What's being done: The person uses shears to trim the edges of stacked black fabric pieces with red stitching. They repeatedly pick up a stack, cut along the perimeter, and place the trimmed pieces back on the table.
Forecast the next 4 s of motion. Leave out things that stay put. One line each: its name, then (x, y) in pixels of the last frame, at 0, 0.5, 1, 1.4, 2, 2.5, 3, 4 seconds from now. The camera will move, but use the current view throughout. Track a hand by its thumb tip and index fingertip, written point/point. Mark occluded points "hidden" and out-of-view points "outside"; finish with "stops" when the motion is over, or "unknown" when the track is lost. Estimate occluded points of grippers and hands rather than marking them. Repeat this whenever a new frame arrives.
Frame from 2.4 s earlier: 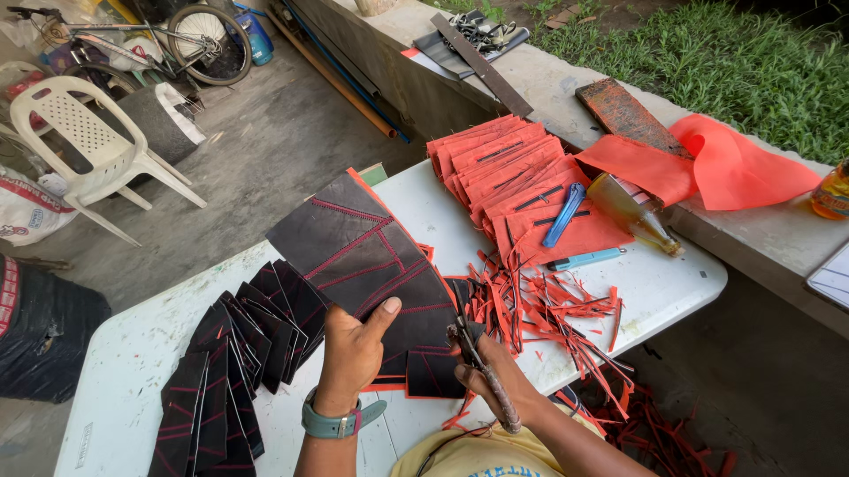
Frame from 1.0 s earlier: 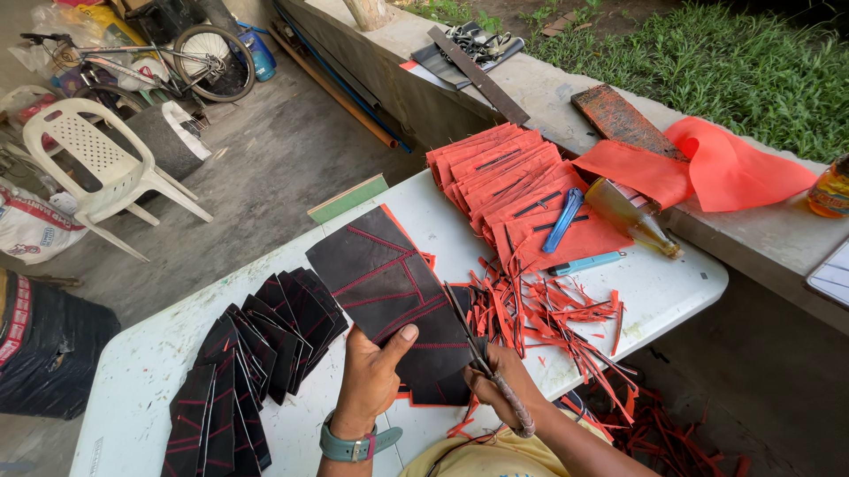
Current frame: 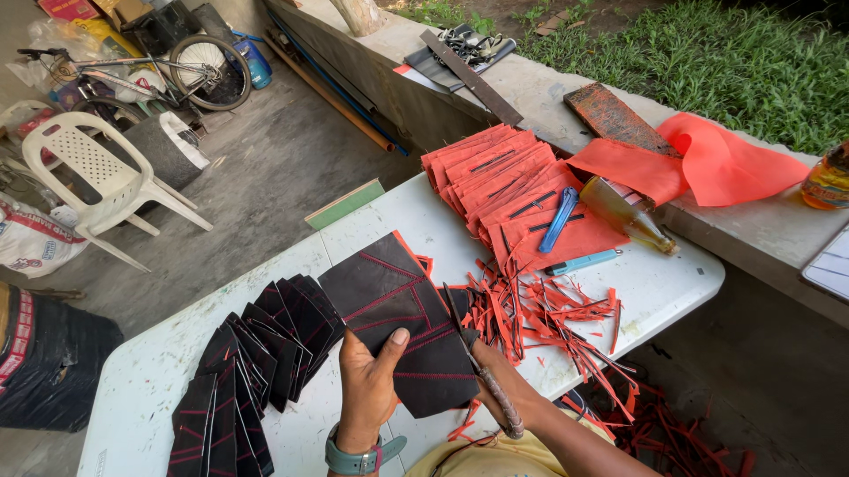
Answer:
large metal shears with wrapped handle: (472, 355) (473, 351) (477, 339) (477, 339) (479, 340) (504, 321) (514, 322) (509, 312)
black fabric piece with red stitching: (398, 325) (405, 330) (424, 347) (424, 354) (431, 366) (405, 376) (211, 431) (191, 427)
black fabric piece with red stitching: (428, 350) (428, 350) (428, 350) (428, 350) (428, 350) (428, 350) (428, 350) (398, 314)
left hand: (403, 332)/(390, 299) (410, 336)/(395, 304) (426, 350)/(411, 310) (428, 358)/(413, 314) (432, 367)/(417, 326) (407, 379)/(394, 331) (237, 404)/(203, 405) (422, 364)/(402, 333)
right hand: (445, 373)/(440, 342) (450, 370)/(450, 365) (456, 360)/(446, 334) (457, 361)/(455, 358) (458, 356)/(464, 361) (488, 340)/(488, 356) (498, 333)/(501, 350) (473, 349)/(471, 330)

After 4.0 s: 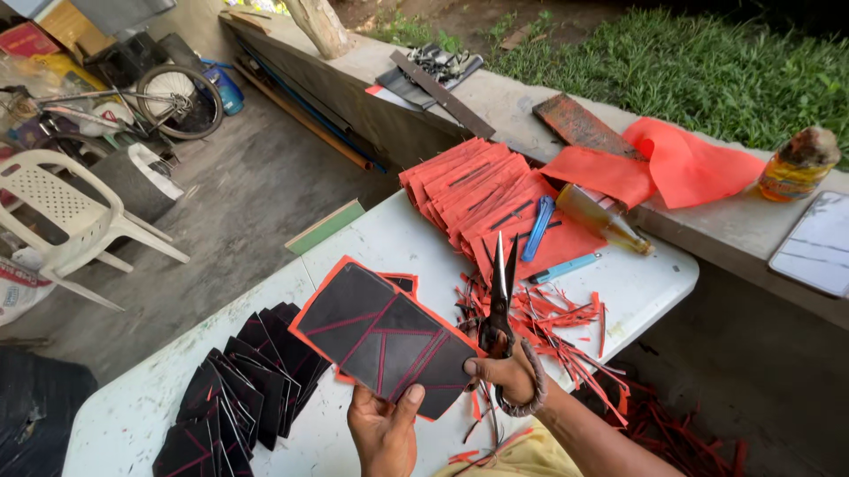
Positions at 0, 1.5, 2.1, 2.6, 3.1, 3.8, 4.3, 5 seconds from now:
large metal shears with wrapped handle: (500, 325) (451, 373) (446, 370) (449, 361) (454, 358) (460, 361) (468, 358) (479, 355)
black fabric piece with red stitching: (387, 339) (328, 353) (335, 348) (351, 336) (334, 354) (341, 361) (357, 367) (338, 319)
left hand: (418, 385)/(396, 355) (385, 347)/(375, 326) (398, 325)/(379, 308) (401, 330)/(386, 311) (394, 341)/(375, 317) (399, 346)/(378, 319) (413, 360)/(398, 335) (377, 348)/(372, 323)
right hand: (468, 365)/(465, 345) (445, 404)/(432, 388) (434, 395)/(437, 380) (436, 382)/(448, 392) (442, 387)/(444, 381) (446, 386)/(450, 393) (452, 378)/(455, 385) (458, 378)/(469, 382)

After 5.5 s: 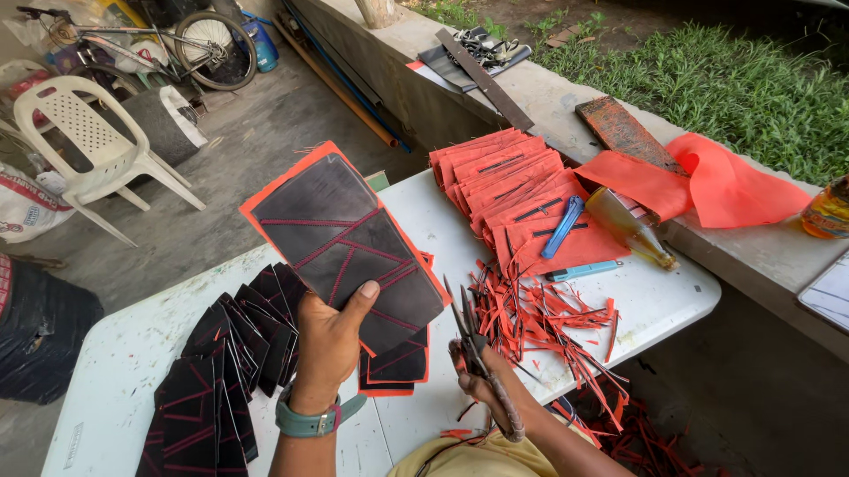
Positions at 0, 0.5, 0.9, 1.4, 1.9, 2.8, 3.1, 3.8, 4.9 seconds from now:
black fabric piece with red stitching: (348, 249) (361, 262) (364, 263) (365, 262) (377, 258) (409, 300) (400, 308) (409, 322) (420, 338)
left hand: (375, 286)/(372, 263) (388, 295)/(387, 276) (393, 294)/(392, 282) (397, 296)/(396, 284) (401, 289)/(400, 269) (426, 328)/(421, 300) (395, 312)/(401, 284) (410, 317)/(414, 295) (423, 334)/(421, 306)
right hand: (460, 381)/(460, 369) (459, 387)/(453, 365) (458, 379)/(455, 361) (462, 372)/(467, 374) (458, 373)/(470, 378) (469, 378)/(468, 377) (463, 382)/(467, 386) (456, 382)/(455, 372) (459, 382)/(455, 378)

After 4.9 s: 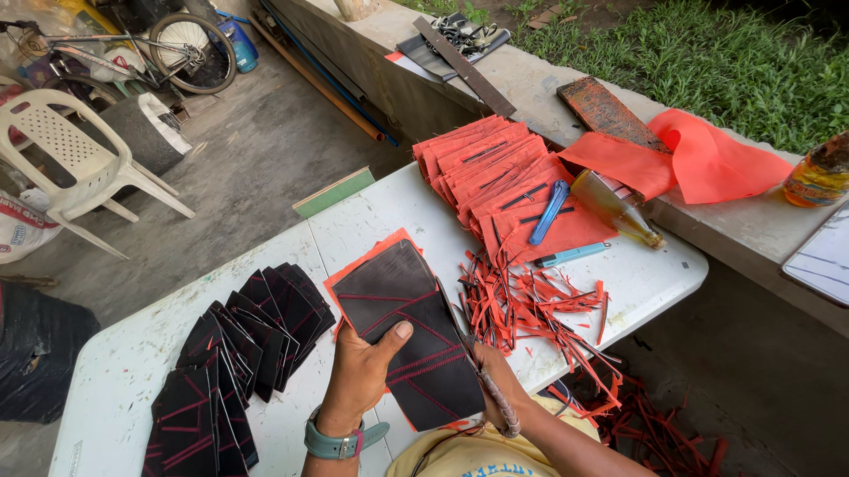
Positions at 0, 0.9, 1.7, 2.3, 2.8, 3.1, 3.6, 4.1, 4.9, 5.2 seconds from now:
large metal shears with wrapped handle: (472, 352) (471, 346) (474, 344) (473, 335) (506, 292) (494, 289) (452, 341) (449, 333) (458, 335) (458, 337)
black fabric piece with red stitching: (406, 331) (425, 362) (423, 370) (434, 384) (409, 397) (365, 327) (332, 313) (330, 320) (349, 333) (349, 327)
left hand: (408, 326)/(406, 299) (426, 352)/(422, 320) (427, 362)/(422, 323) (443, 377)/(445, 347) (397, 374)/(409, 328) (420, 322)/(426, 301) (397, 296)/(376, 268) (399, 298)/(387, 270) (417, 315)/(411, 294) (414, 312)/(405, 291)
right hand: (449, 371)/(446, 368) (448, 363)/(440, 343) (458, 366)/(445, 365) (462, 353)/(446, 333) (486, 340)/(463, 312) (457, 329)/(464, 342) (441, 364)/(443, 354) (436, 352)/(440, 351) (444, 353)/(452, 355) (444, 352)/(450, 366)

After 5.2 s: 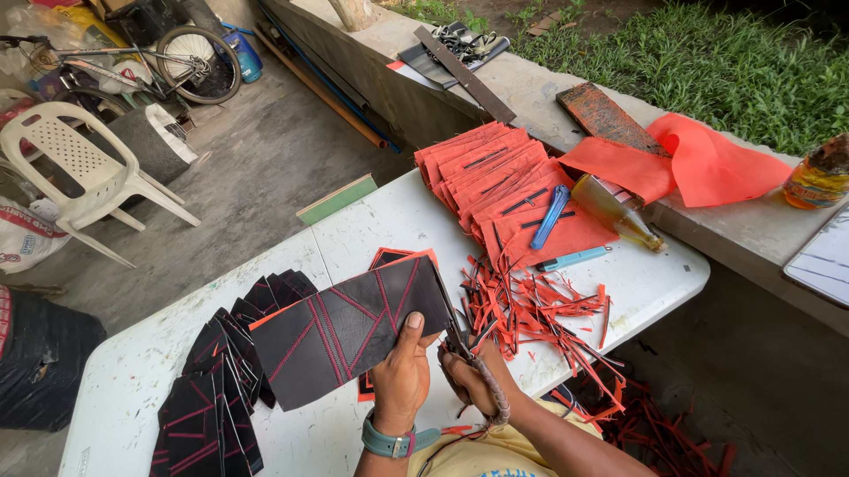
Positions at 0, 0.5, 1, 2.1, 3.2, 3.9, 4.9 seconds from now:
large metal shears with wrapped handle: (459, 342) (469, 338) (480, 334) (458, 351) (460, 350) (463, 351) (465, 343)
black fabric piece with red stitching: (350, 333) (364, 350) (332, 281) (338, 272) (372, 293) (386, 310) (403, 331)
left hand: (415, 318)/(405, 297) (427, 342)/(420, 318) (365, 321)/(360, 289) (375, 306)/(379, 289) (397, 325)/(399, 301) (390, 318)/(379, 285) (406, 333)/(394, 297)
right hand: (445, 357)/(451, 371) (458, 361)/(448, 369) (467, 355)/(472, 366) (449, 381)/(446, 364) (447, 374)/(445, 360) (443, 369)/(434, 352) (442, 359)/(434, 347)

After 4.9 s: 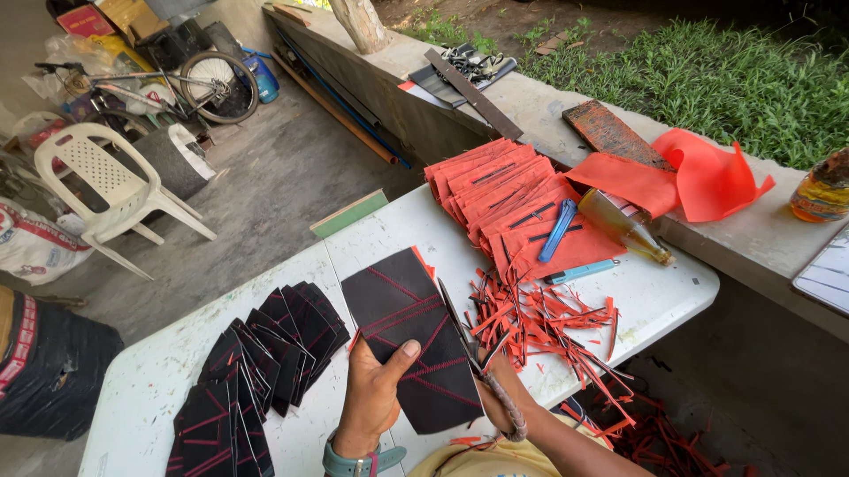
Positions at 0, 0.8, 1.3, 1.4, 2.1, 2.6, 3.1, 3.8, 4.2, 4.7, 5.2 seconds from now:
large metal shears with wrapped handle: (474, 355) (475, 356) (476, 350) (477, 350) (520, 323) (525, 328) (520, 330) (515, 341) (552, 313) (571, 292) (489, 322)
black fabric piece with red stitching: (413, 341) (423, 361) (433, 382) (433, 384) (228, 425) (194, 418) stops
black fabric piece with red stitching: (392, 352) (392, 352) (392, 352) (392, 352) (392, 352) (392, 352) (392, 352) (392, 352) (392, 352) (404, 333) (423, 335)
left hand: (415, 345)/(404, 308) (411, 337)/(402, 307) (423, 354)/(415, 320) (424, 356)/(415, 321) (223, 407)/(198, 368) (375, 403)/(363, 365) (432, 348)/(413, 308) (509, 283)/(505, 271) (438, 308)/(401, 268) (399, 353)/(377, 344) (446, 385)/(449, 337)
right hand: (450, 371)/(443, 359) (450, 372)/(447, 361) (453, 366)/(443, 351) (455, 367)/(448, 353) (507, 334)/(511, 352) (511, 338)/(515, 351) (509, 344)/(515, 364) (529, 371)/(498, 386) (538, 339)/(533, 320) (550, 318)/(544, 302) (467, 370)/(452, 334)

